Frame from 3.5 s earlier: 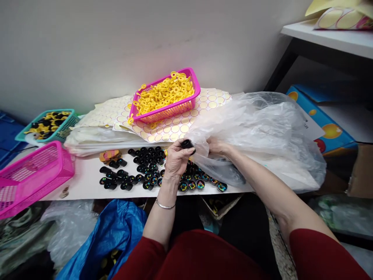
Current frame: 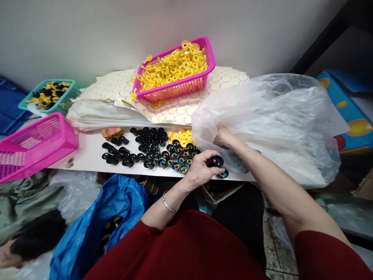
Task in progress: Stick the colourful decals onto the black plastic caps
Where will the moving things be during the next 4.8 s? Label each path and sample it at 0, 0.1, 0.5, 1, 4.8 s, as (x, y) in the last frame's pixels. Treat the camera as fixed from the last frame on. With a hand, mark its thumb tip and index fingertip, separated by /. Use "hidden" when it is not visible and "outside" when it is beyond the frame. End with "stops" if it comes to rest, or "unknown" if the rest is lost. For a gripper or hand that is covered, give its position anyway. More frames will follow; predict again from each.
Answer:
clear plastic bag with colourful bits: (267, 128) (267, 128) (267, 128) (267, 128) (284, 115)
left hand: (227, 169)/(222, 159) (226, 169)/(221, 158) (223, 167)/(217, 156) (224, 168)/(218, 156) (216, 109)/(213, 98)
right hand: (208, 135)/(208, 136) (206, 134)/(206, 136) (200, 132)/(202, 132) (210, 129)/(209, 131) (331, 88)/(342, 83)

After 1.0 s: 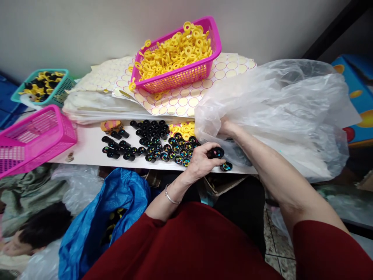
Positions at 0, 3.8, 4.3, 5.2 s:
small pink scoop cap: hidden (367, 71) (371, 70) outside
clear plastic bag with colourful bits: (274, 118) (356, 92) hidden outside
left hand: (228, 161)/(222, 150) (221, 99)/(218, 88) (249, 102)/(255, 77) (245, 122)/(249, 119)
right hand: (213, 122)/(212, 124) (345, 75)/(359, 70) unknown

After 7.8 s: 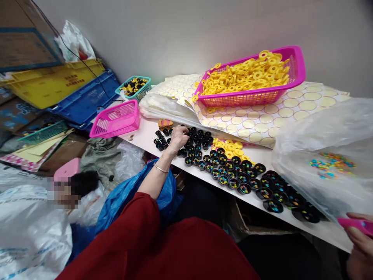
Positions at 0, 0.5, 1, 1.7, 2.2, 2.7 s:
small pink scoop cap: (333, 192) (289, 209) (284, 206) (292, 214) (298, 220) (318, 234)
black plastic cap: hidden hidden (187, 130) (248, 202) (244, 201) (175, 161)
left hand: (185, 137)/(188, 133) (184, 139)/(186, 135) (192, 137)/(190, 131) (252, 212)/(260, 204) (251, 217)/(250, 198) (182, 161)/(178, 157)

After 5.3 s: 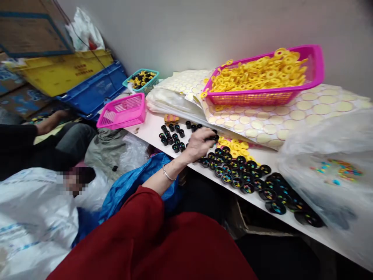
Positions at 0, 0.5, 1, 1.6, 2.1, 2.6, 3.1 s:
small pink scoop cap: hidden hidden (289, 213) (272, 208) (275, 212) (276, 206) (281, 208)
black plastic cap: hidden hidden hidden hidden hidden (188, 119) (260, 196)
left hand: (212, 140)/(215, 136) (183, 136)/(181, 132) (180, 133)/(184, 129) (184, 134)/(188, 129) (185, 133)/(185, 127) (196, 119)/(188, 118) (262, 206)/(269, 198)

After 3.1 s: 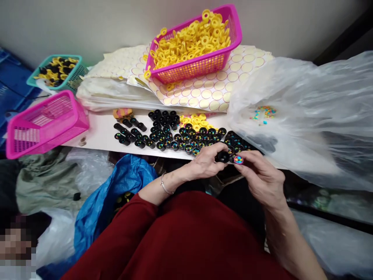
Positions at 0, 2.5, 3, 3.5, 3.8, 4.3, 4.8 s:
small pink scoop cap: (238, 159) hidden (279, 110) (268, 125) (231, 161) (222, 163) (219, 161)
clear plastic bag with colourful bits: (303, 117) hidden hidden (234, 119) stops
right hand: (237, 164)/(234, 157) (271, 114)/(271, 113) (269, 112)/(275, 109) (264, 127)/(263, 121) (225, 162)/(232, 156) (217, 165)/(224, 159) (215, 165)/(221, 157)

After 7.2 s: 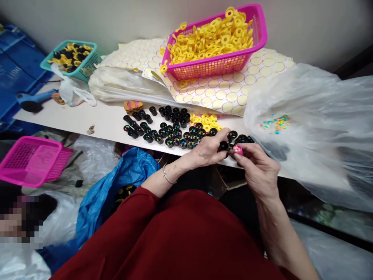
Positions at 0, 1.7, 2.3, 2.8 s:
small pink scoop cap: (237, 150) (283, 153) (290, 116) hidden
clear plastic bag with colourful bits: (312, 128) (312, 128) (312, 128) outside
left hand: (225, 152)/(232, 134) (159, 120)/(162, 119) (212, 112)/(213, 113) (279, 124)/(281, 123)
right hand: (234, 153)/(235, 147) (274, 154)/(279, 151) (292, 118)/(286, 119) (287, 119)/(281, 121)

